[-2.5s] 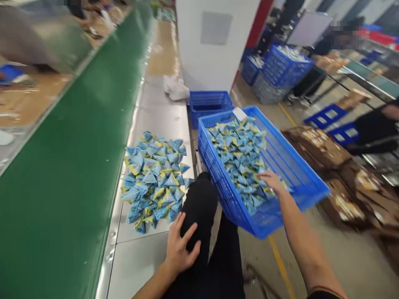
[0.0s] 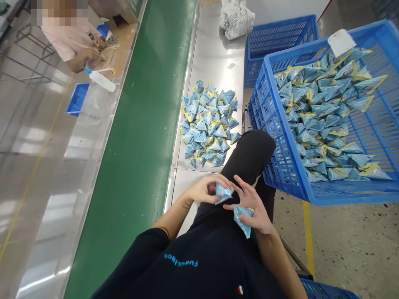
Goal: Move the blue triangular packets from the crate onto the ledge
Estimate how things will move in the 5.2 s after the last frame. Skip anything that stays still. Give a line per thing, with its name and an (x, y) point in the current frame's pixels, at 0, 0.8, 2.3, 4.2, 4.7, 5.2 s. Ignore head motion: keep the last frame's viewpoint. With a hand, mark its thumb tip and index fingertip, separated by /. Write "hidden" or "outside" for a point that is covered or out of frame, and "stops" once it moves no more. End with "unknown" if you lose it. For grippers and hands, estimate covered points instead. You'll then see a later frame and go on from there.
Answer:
blue triangular packet: (223, 193) (202, 150) hidden hidden hidden hidden
blue triangular packet: (243, 219) (247, 211) (189, 116) hidden hidden hidden
left hand: (220, 198)/(225, 187) (202, 153)/(203, 145) (190, 120)/(187, 114) unknown
right hand: (238, 217)/(241, 184) (241, 208)/(243, 185) (263, 187)/(257, 177) (301, 146)/(312, 146) (310, 142)/(314, 145) (355, 125)/(376, 125)

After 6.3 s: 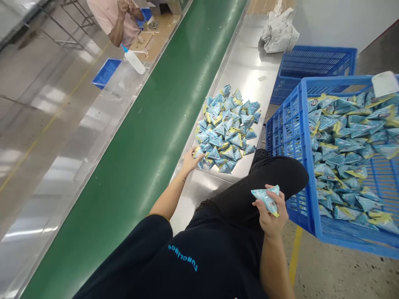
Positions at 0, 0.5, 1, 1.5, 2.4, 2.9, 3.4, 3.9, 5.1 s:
blue triangular packet: (267, 199) (241, 197) (192, 159) (208, 131) hidden hidden hidden hidden hidden
left hand: (202, 153)/(199, 148) (215, 188)/(220, 175) (188, 152)/(185, 149) (209, 134)/(206, 126) (225, 133)/(223, 125) (243, 205)/(248, 203) (236, 194)/(235, 196) unknown
right hand: (255, 197)/(262, 193) (235, 202)/(240, 188) (221, 202)/(231, 182) (224, 199)/(226, 184) (224, 202)/(222, 188) (365, 184)/(366, 186) (292, 178)/(307, 174) (306, 178)/(313, 174) (231, 208)/(234, 201)

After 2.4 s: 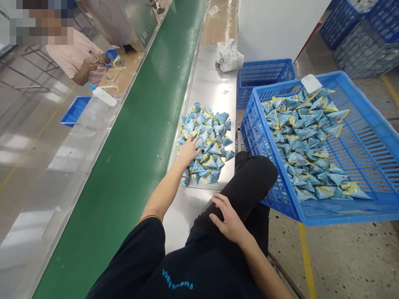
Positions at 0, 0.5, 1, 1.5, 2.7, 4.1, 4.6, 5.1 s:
blue triangular packet: hidden hidden hidden hidden (220, 209) (192, 198) (191, 180) (193, 180)
blue triangular packet: hidden hidden hidden hidden (227, 223) (220, 225) (228, 221) (212, 212)
left hand: (203, 147)/(199, 139) (232, 212)/(236, 210) (224, 203)/(224, 206) unknown
right hand: (212, 215)/(207, 201) (325, 164)/(328, 166) (275, 172)/(287, 166) (286, 170)/(291, 164) (219, 220)/(220, 211) (214, 226)/(213, 204) (221, 219)/(222, 206) (214, 216)/(209, 203)

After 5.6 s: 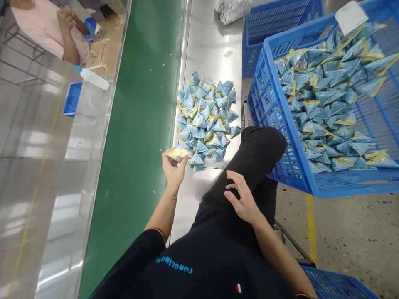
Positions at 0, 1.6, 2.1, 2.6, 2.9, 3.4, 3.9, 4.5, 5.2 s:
blue triangular packet: hidden hidden hidden (359, 125) (292, 172) (236, 184) (182, 145) hidden hidden
blue triangular packet: hidden hidden hidden hidden (300, 209) (241, 220) (245, 215) (243, 203) (183, 151)
blue triangular packet: hidden hidden hidden hidden hidden (247, 198) (250, 195) (251, 189) (240, 198)
right hand: (226, 191)/(225, 175) (307, 123)/(320, 128) unknown

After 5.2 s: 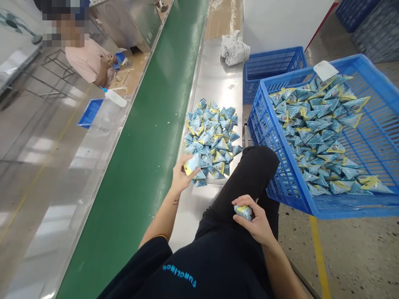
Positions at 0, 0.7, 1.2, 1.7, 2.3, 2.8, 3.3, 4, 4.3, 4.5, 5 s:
blue triangular packet: (192, 164) (187, 137) hidden hidden hidden hidden hidden hidden hidden hidden hidden
blue triangular packet: (244, 212) (246, 210) (230, 196) (190, 162) (211, 120) hidden hidden hidden hidden hidden hidden
blue triangular packet: hidden hidden hidden hidden hidden hidden hidden hidden (365, 169) (336, 192) (200, 171)
blue triangular packet: hidden hidden hidden hidden hidden hidden hidden hidden (374, 165) (356, 182) (295, 190)
blue triangular packet: hidden hidden hidden hidden hidden hidden hidden hidden (391, 159) (380, 180) (309, 186)
left hand: (196, 167)/(190, 158) (192, 133)/(185, 134) (232, 211)/(227, 186) (206, 165)/(200, 158) (221, 130)/(217, 122) (232, 142)/(231, 133) (258, 173)/(270, 169) (265, 171)/(272, 170) (269, 173)/(271, 175) (318, 206)/(309, 179) (212, 178)/(210, 172)
right hand: (234, 213)/(236, 208) (237, 210)/(239, 206) (237, 201)/(227, 186) (229, 204)/(230, 181) (237, 201)/(233, 191) (396, 172)/outside (308, 165)/(321, 166) (321, 168)/(326, 164) (372, 154)/(394, 155) (365, 173)/(376, 175) (296, 190)/(312, 188)

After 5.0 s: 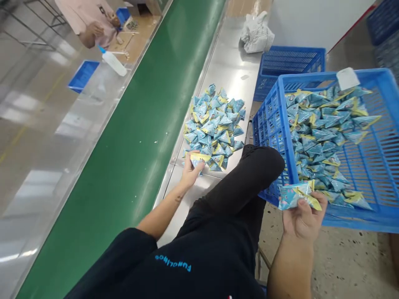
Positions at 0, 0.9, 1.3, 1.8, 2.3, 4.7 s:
blue triangular packet: (293, 195) (257, 198) (223, 191) (195, 140) hidden hidden
blue triangular packet: (308, 194) (268, 187) (238, 187) (245, 188) (227, 192) hidden
left hand: (211, 169)/(209, 163) (189, 160)/(184, 154) (227, 204)/(228, 185) (202, 144)/(198, 131) (229, 208)/(232, 184) (263, 205)/(268, 182)
right hand: (295, 196)/(309, 196) (255, 197)/(267, 193) (229, 197)/(233, 190) (238, 196)/(242, 191) (227, 198)/(225, 186) (300, 218)/(311, 203)

